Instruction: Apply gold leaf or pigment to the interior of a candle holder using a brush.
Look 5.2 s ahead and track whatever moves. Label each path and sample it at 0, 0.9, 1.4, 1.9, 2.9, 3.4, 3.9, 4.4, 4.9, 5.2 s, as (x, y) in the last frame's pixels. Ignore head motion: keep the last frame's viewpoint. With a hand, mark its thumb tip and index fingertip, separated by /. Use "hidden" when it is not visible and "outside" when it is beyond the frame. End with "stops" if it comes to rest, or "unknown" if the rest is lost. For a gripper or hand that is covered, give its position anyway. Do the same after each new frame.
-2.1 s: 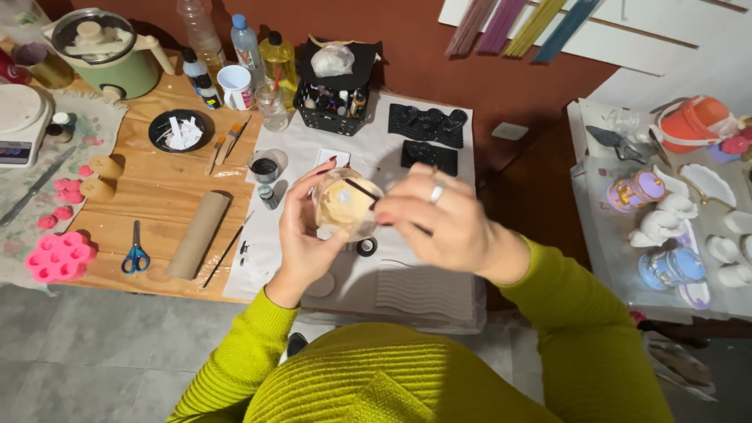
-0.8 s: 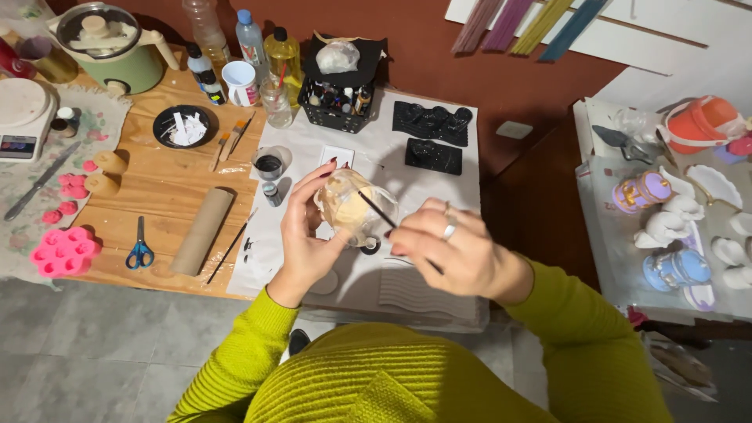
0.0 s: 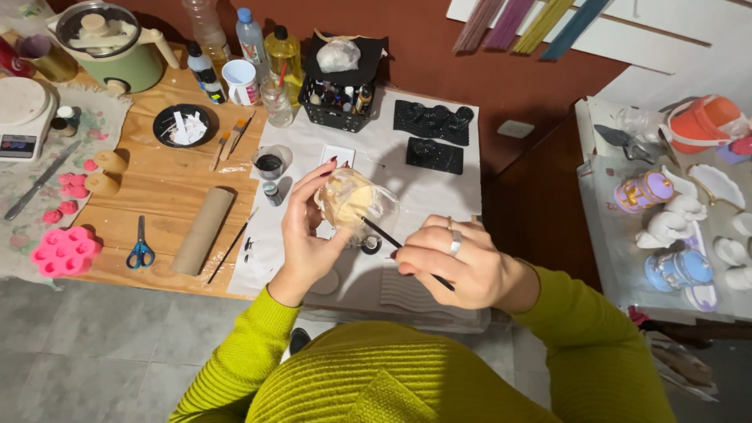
clear glass candle holder with cream wax: (356, 203) (361, 201) (368, 194) (370, 190) (367, 188) (365, 190) (350, 207) (351, 208) (359, 208) (362, 207)
thin black paintbrush: (405, 251) (400, 210) (417, 202) (409, 201) (410, 181) (418, 174) (389, 224) (383, 234) (386, 255) (390, 252)
right hand: (398, 259)/(401, 252) (399, 217)/(399, 211) (416, 200)/(409, 196) (413, 197)/(407, 197) (415, 178)/(409, 177) (418, 167)/(408, 173) (382, 231)/(383, 224) (371, 241)/(373, 230) (377, 263)/(382, 254) (394, 254)/(390, 249)

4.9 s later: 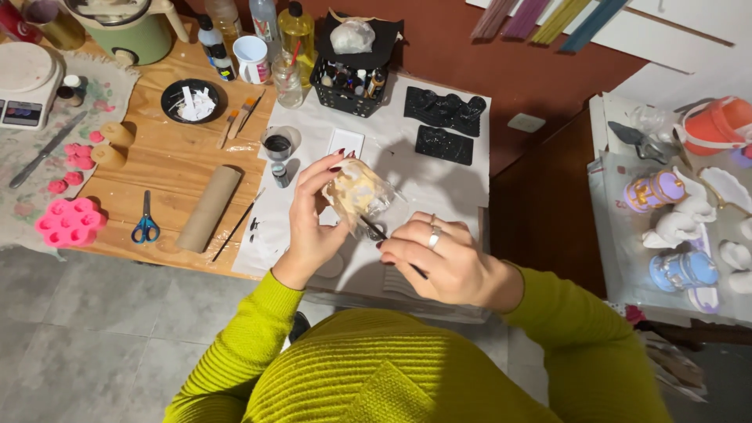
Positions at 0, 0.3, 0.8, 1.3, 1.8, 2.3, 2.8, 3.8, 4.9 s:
clear glass candle holder with cream wax: (363, 197) (367, 197) (354, 193) (334, 189) (324, 193) (318, 200) (307, 192) (309, 201) (280, 210)
thin black paintbrush: (391, 246) (395, 243) (410, 190) (366, 173) (356, 154) (356, 173) (368, 168) (370, 176) (275, 259)
left hand: (356, 207)/(335, 170) (352, 207)/(338, 171) (343, 231)/(332, 168) (291, 177)/(324, 189) (278, 179)/(308, 187) (275, 180)/(306, 185) (263, 181)/(293, 178) (267, 190)/(297, 178) (246, 180)/(296, 168)
right hand: (382, 254)/(387, 245) (398, 245)/(395, 240) (421, 182)/(414, 188) (371, 168)/(367, 168) (376, 127)/(367, 149) (374, 145)/(363, 165) (403, 146)/(386, 161) (400, 158)/(383, 169) (281, 269)/(274, 262)

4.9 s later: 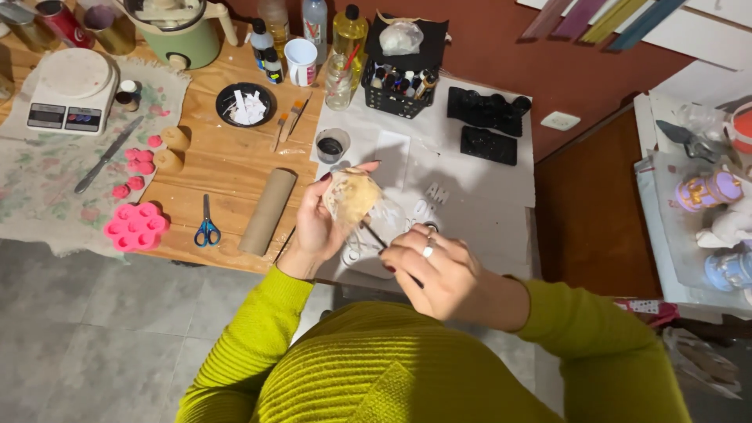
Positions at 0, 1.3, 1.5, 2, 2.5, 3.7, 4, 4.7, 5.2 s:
clear glass candle holder with cream wax: (360, 204) (358, 209) (357, 209) (357, 209) (355, 208) (361, 198) (372, 194) (389, 189) (384, 187)
thin black paintbrush: (389, 250) (386, 235) (379, 250) (380, 251) (385, 239) (403, 208) (423, 205) (445, 194) (439, 189)
left hand: (329, 176)/(373, 164) (328, 178)/(376, 172) (326, 177)/(374, 172) (328, 179)/(373, 173) (324, 177)/(371, 169) (327, 185)/(355, 168) (336, 182)/(362, 163) (354, 186)/(373, 156) (347, 185)/(366, 157)
right hand: (393, 260)/(391, 253) (389, 247)/(385, 239) (375, 258)/(373, 252) (379, 260)/(379, 255) (388, 248)/(394, 250) (413, 204)/(405, 207) (431, 203)/(426, 204) (448, 191)/(444, 190) (444, 187)/(436, 188)

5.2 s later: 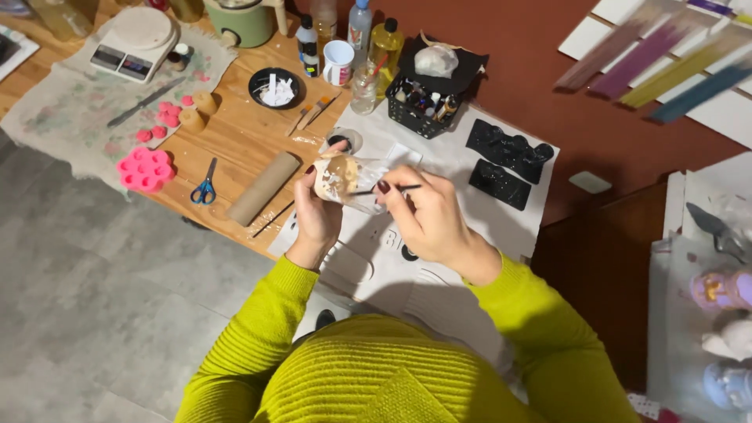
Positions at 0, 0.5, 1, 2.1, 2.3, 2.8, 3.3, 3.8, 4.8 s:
clear glass candle holder with cream wax: (350, 182) (352, 166) (366, 160) (365, 162) (363, 167) (370, 166) (374, 169) (373, 170) (348, 214)
thin black paintbrush: (383, 190) (388, 164) (398, 121) (415, 122) (426, 106) (431, 98) (422, 122) (423, 129) (379, 260)
left hand: (312, 170)/(340, 148) (309, 165)/(335, 143) (315, 163)/(340, 138) (365, 209)/(335, 152) (364, 206)/(331, 156) (365, 209)/(334, 158) (369, 210)/(339, 159) (366, 208)/(337, 158) (361, 230)/(326, 188)
right hand: (387, 189)/(381, 189) (398, 150)/(392, 158) (418, 97)/(404, 117) (423, 93)/(417, 116) (444, 67)/(432, 97) (448, 61)/(436, 87) (441, 87)/(430, 111) (434, 93)/(428, 116) (389, 267)/(382, 264)

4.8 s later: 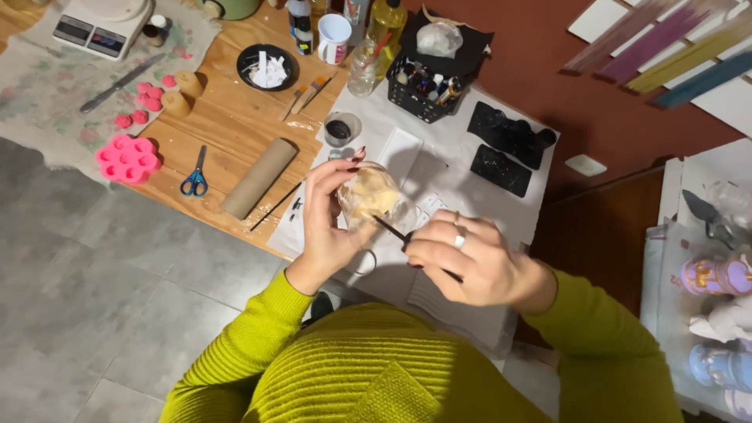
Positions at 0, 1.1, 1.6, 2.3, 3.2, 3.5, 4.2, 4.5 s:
clear glass candle holder with cream wax: (374, 199) (423, 219) (421, 220) (420, 214) (418, 212) (419, 212) (422, 209) (428, 207)
thin black paintbrush: (414, 244) (447, 279) (447, 266) (465, 240) (475, 235) (477, 231) (480, 221) (475, 223)
left hand: (384, 214)/(354, 172) (430, 234)/(412, 187) (430, 235)/(409, 186) (421, 225)/(406, 183) (420, 224)/(404, 180) (409, 222)/(405, 184) (410, 219)/(409, 183) (412, 220)/(413, 182)
right hand: (423, 252)/(419, 249) (442, 280)/(452, 272) (438, 283)/(443, 269) (465, 244)/(469, 241) (476, 240)/(476, 237) (476, 240)/(472, 237) (482, 231)/(476, 228) (482, 230)/(476, 227)

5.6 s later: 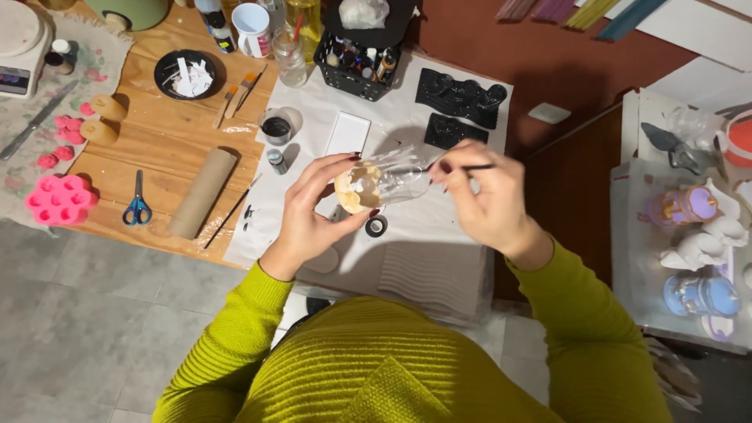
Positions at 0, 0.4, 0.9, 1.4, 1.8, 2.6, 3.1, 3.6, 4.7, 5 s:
clear glass candle holder with cream wax: (381, 180) (381, 180) (382, 181) (382, 186) (373, 193) (369, 193) (363, 189) (348, 185) (344, 194) (343, 198)
thin black paintbrush: (441, 169) (441, 181) (426, 188) (434, 180) (438, 181) (424, 203) (410, 190) (395, 203) (385, 214) (384, 218)
left hand: (372, 210)/(357, 159) (372, 209)/(357, 159) (373, 212)/(357, 162) (371, 215)/(358, 165) (347, 201)/(352, 160) (336, 190)/(350, 157) (326, 182)/(346, 159) (306, 167)/(332, 158) (307, 166)/(347, 161) (307, 170)/(345, 159)
right hand: (445, 166)/(438, 170) (443, 184)/(436, 182) (443, 181)/(435, 181) (438, 183)/(429, 180) (438, 178)/(433, 183) (427, 199)/(417, 199) (419, 193)/(409, 190) (407, 215)/(394, 203) (389, 224)/(383, 215) (389, 227)/(384, 220)

